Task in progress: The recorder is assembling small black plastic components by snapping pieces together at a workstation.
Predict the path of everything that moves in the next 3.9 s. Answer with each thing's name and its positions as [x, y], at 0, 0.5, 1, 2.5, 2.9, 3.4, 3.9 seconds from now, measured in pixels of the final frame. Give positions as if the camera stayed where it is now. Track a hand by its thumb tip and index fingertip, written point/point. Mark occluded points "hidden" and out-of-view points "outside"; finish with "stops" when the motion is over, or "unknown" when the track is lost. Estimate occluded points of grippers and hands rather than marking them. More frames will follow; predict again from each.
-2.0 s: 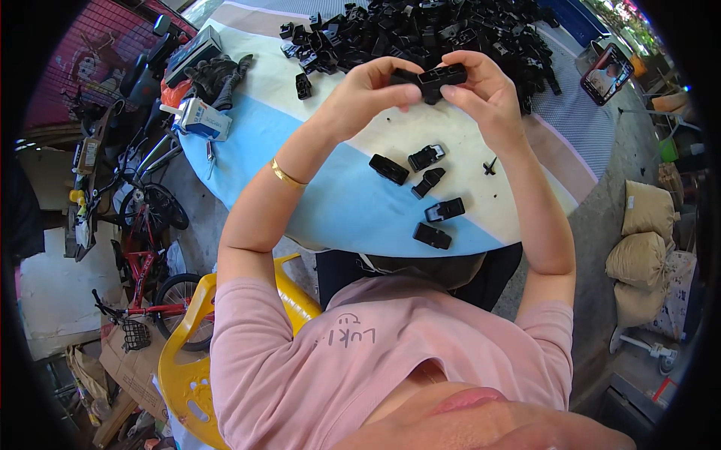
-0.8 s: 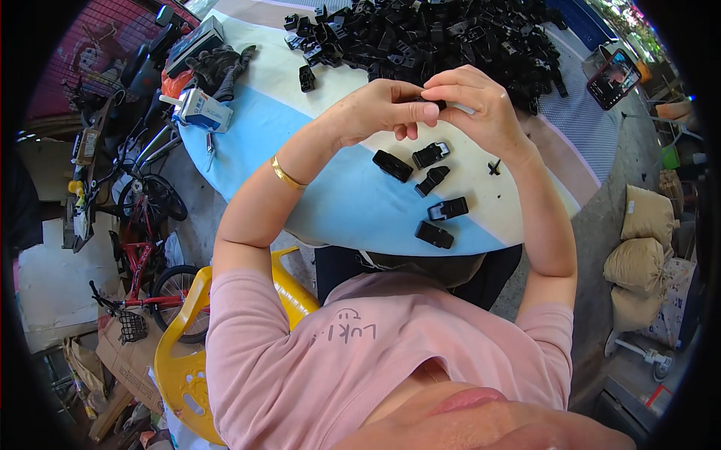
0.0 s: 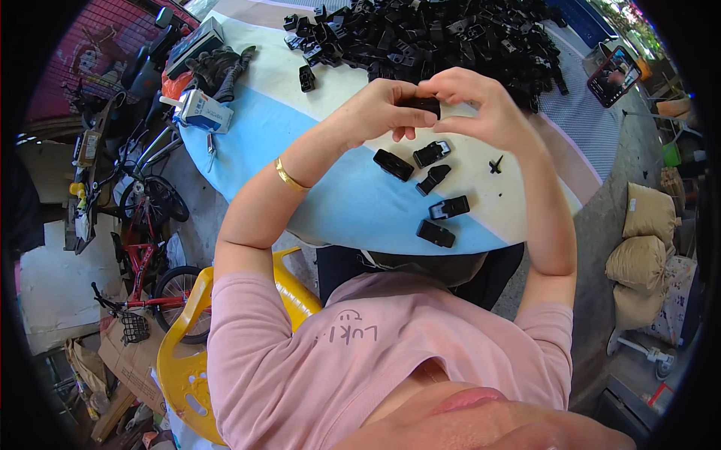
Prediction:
black plastic clip housing: [420, 108] [446, 157] [474, 180] stops
black plastic clip housing: hidden [442, 91] [452, 102] [426, 87] [447, 163] [455, 158] [455, 158]
black plastic clip housing: hidden hidden hidden hidden [430, 87] [438, 82] [434, 63]
black plastic clip insert: hidden hidden hidden hidden hidden [405, 51] [420, 60]
left hand: [437, 121]/[434, 115] [446, 169]/[455, 151] [392, 42]/[376, 39] [432, 92]/[433, 82] [447, 174]/[463, 157] [401, 55]/[412, 40] [420, 67]/[427, 57]
right hand: [447, 117]/[430, 83] [449, 100]/[441, 82] [455, 108]/[459, 92] [439, 100]/[433, 61] [456, 81]/[442, 64] [437, 93]/[435, 70] [448, 71]/[436, 56]

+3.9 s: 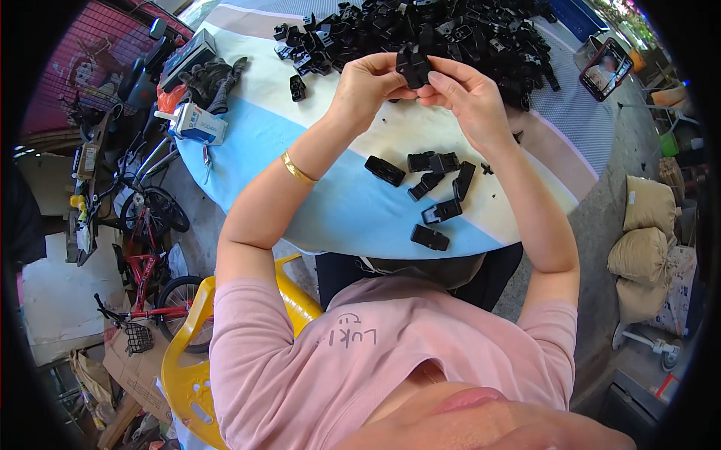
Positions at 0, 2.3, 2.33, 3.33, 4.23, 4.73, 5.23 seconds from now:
black plastic clip housing: hidden [395, 90] [395, 91] [438, 152] stops
black plastic clip housing: hidden hidden hidden [417, 77] [440, 50] [432, 61] [432, 105]
left hand: [407, 72]/[413, 61] [414, 98]/[412, 89] [412, 100]/[411, 90] [396, 63]/[408, 45] [417, 77]/[424, 61] [420, 60]/[425, 47] [440, 126]/[454, 93]
right hand: [433, 75]/[422, 60] [419, 105]/[413, 85] [418, 108]/[412, 86] [423, 86]/[425, 78] [446, 62]/[447, 49] [434, 76]/[443, 57] [435, 83]/[434, 61]

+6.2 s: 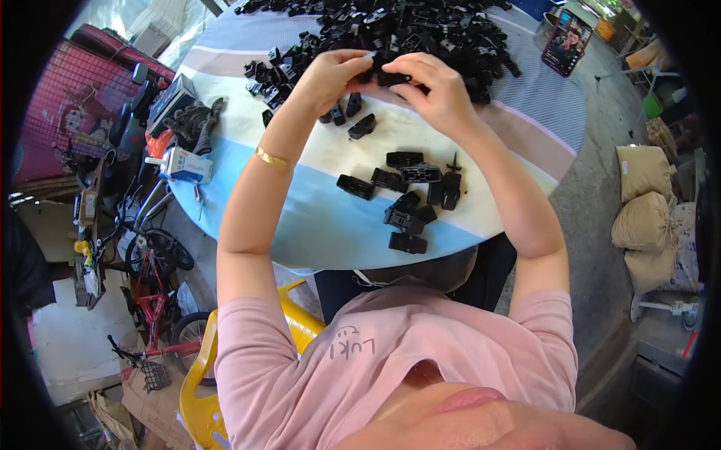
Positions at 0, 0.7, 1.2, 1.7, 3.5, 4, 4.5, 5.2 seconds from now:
black plastic clip housing: [393, 77] [384, 105] [421, 168] hidden hidden hidden hidden hidden
black plastic clip housing: [362, 126] [362, 126] [362, 126] [362, 127] [362, 114] [410, 168] [403, 163] [403, 163]
black plastic clip housing: hidden hidden hidden hidden hidden [376, 101] [376, 105] [385, 89]
black plastic clip insert: hidden hidden hidden hidden hidden [293, 88] [292, 90] [343, 93]
left hand: [369, 58]/[375, 59] [383, 95]/[390, 101] [416, 177]/[427, 158] [289, 74]/[273, 59] [351, 97]/[372, 109] [408, 176]/[417, 151] [317, 87]/[307, 82] [335, 84]/[341, 75]
right hand: [398, 89]/[388, 70] [390, 107]/[368, 73] [411, 66]/[398, 53] [365, 137]/[359, 121] [381, 118]/[358, 88] [402, 87]/[387, 69] [389, 114]/[378, 101] [373, 101]/[382, 73]

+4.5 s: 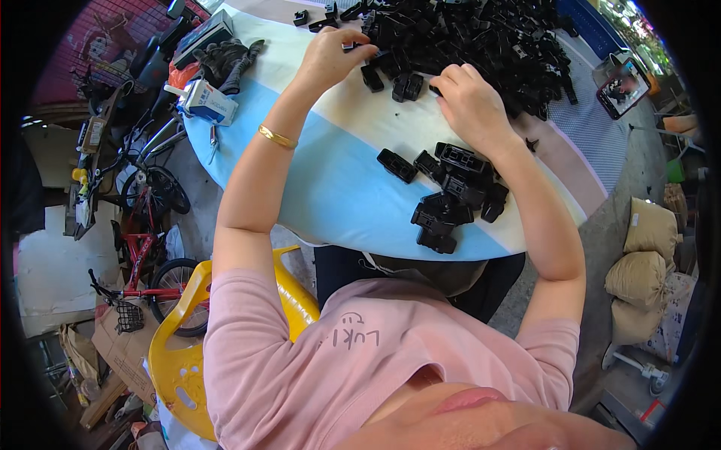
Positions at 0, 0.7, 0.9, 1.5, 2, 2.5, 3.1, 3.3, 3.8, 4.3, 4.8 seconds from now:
black plastic clip housing: [436, 88] [458, 74] [460, 71] [433, 75] [455, 157] hidden hidden hidden hidden hidden hidden
black plastic clip insert: [351, 46] [414, 63] [440, 74] hidden hidden hidden hidden hidden hidden hidden hidden
black plastic clip housing: [407, 87] hidden hidden hidden [407, 90] [428, 101] [442, 67] [443, 66] [423, 73] [459, 144] [455, 121]
black plastic clip insert: hidden [346, 43] [346, 43] [346, 43] [346, 43] [339, 42] [433, 60] [429, 59] hidden hidden hidden
left hand: [376, 52]/[366, 44] [404, 53]/[409, 46] [430, 72]/[440, 55] [433, 71]/[439, 58] [448, 169]/[466, 139] [355, 42]/[335, 35] [434, 77]/[427, 53] [437, 78]/[425, 52] [433, 71]/[433, 53] [459, 159]/[471, 126] [416, 91]/[390, 79]
right hand: [446, 101]/[438, 84] [441, 82]/[457, 57] [445, 79]/[463, 59] [437, 90]/[444, 48] [427, 98]/[414, 75] [428, 104]/[422, 90] [448, 72]/[448, 55] [446, 79]/[452, 64] [434, 89]/[449, 48] [473, 82]/[483, 64] [473, 72]/[474, 51]

